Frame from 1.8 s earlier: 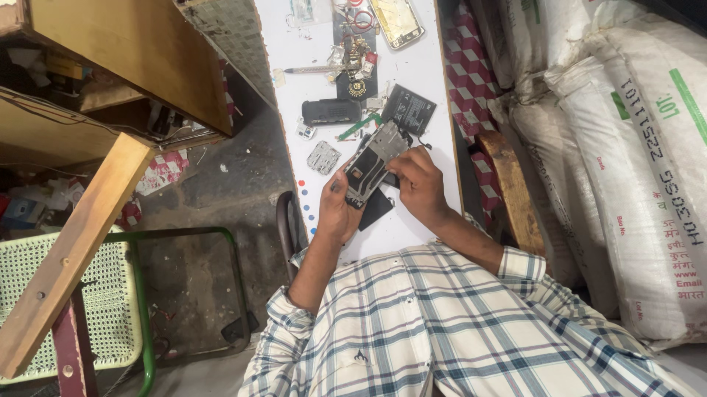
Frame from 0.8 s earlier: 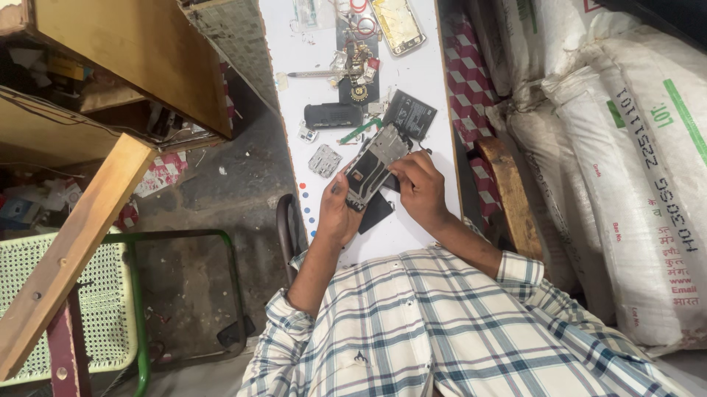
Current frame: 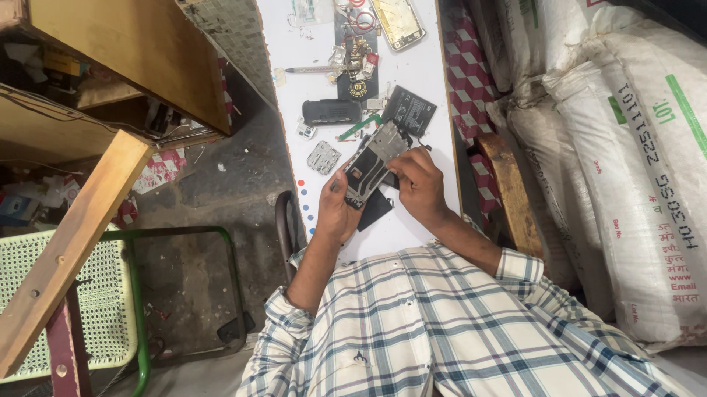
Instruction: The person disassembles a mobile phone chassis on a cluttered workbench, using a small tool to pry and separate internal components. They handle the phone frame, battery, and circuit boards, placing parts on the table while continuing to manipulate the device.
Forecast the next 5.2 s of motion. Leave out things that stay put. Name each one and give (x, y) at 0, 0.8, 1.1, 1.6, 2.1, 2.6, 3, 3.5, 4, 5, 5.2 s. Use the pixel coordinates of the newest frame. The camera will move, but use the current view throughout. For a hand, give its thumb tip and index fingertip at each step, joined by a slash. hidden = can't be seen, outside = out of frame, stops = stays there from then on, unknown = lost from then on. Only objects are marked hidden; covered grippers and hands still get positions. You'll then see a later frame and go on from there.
grey and black phone chassis: (372, 163) (373, 164) (373, 166) (376, 166) (375, 162) (377, 164) (375, 160) (376, 170) (387, 171) (348, 148) (341, 153)
left hand: (336, 170)/(363, 157) (337, 170)/(362, 158) (338, 172)/(361, 165) (341, 170)/(367, 154) (341, 163)/(368, 147) (341, 167)/(365, 150) (356, 169)/(362, 152) (354, 176)/(367, 157) (363, 185)/(374, 163) (344, 176)/(339, 149) (336, 172)/(333, 150)
right hand: (399, 167)/(390, 164) (399, 165)/(394, 162) (401, 166)/(395, 164) (406, 171)/(398, 164) (398, 163)/(399, 159) (399, 166)/(399, 160) (396, 161)/(397, 157) (398, 172)/(400, 167) (408, 177)/(410, 174) (404, 173)/(402, 173) (398, 178)/(399, 177)

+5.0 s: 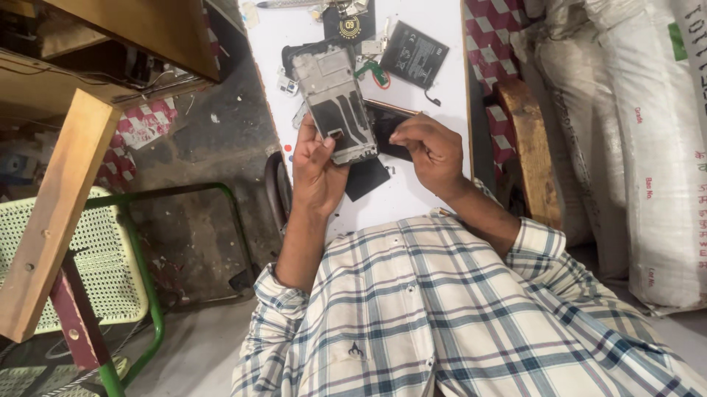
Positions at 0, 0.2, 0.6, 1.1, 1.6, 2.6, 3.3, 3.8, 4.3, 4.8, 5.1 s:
grey and black phone chassis: (334, 105) (327, 111) (324, 126) (333, 151) (368, 137) (382, 139) stops
left hand: (330, 139)/(324, 106) (320, 134)/(318, 107) (281, 131)/(318, 108) (298, 167)/(324, 145) (339, 151)/(351, 129) (357, 154)/(370, 119) (362, 156)/(371, 119) stops
right hand: (400, 134)/(397, 134) (393, 141)/(394, 138) (392, 141)/(394, 137) (393, 138)/(392, 131) (398, 125)/(401, 122) (397, 121)/(398, 115) (396, 124)/(395, 120) (396, 125)/(397, 121) (399, 123)/(398, 119) stops

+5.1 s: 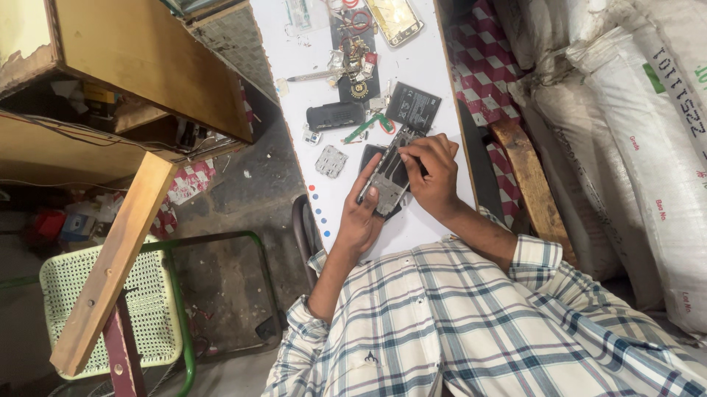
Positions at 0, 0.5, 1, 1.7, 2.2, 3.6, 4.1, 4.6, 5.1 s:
left hand: (374, 188)/(380, 157) (375, 187)/(381, 157) (375, 187)/(381, 158) (382, 189)/(383, 158) (376, 187)/(380, 157) (390, 191)/(388, 157) (384, 187)/(380, 152) (382, 188)/(379, 152) (371, 186)/(377, 149)

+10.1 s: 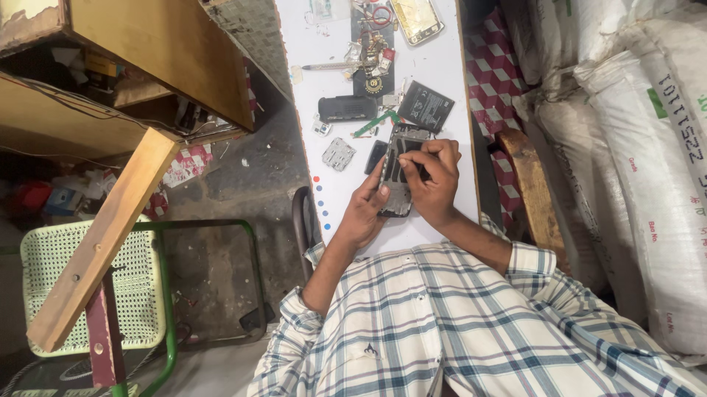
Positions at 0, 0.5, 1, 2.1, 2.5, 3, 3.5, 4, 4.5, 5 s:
small thin metal pry tool: (400, 159) (402, 161) hidden (420, 150) (420, 151) hidden hidden hidden hidden hidden
left hand: (386, 186)/(388, 159) (390, 189)/(391, 162) (389, 186)/(386, 159) (375, 182)/(390, 155) (391, 182)/(387, 159) (397, 190)/(393, 169) stops
right hand: (399, 161)/(404, 158) (400, 163)/(406, 159) (395, 165)/(398, 161) (430, 151)/(430, 146) (425, 161)/(426, 156) stops

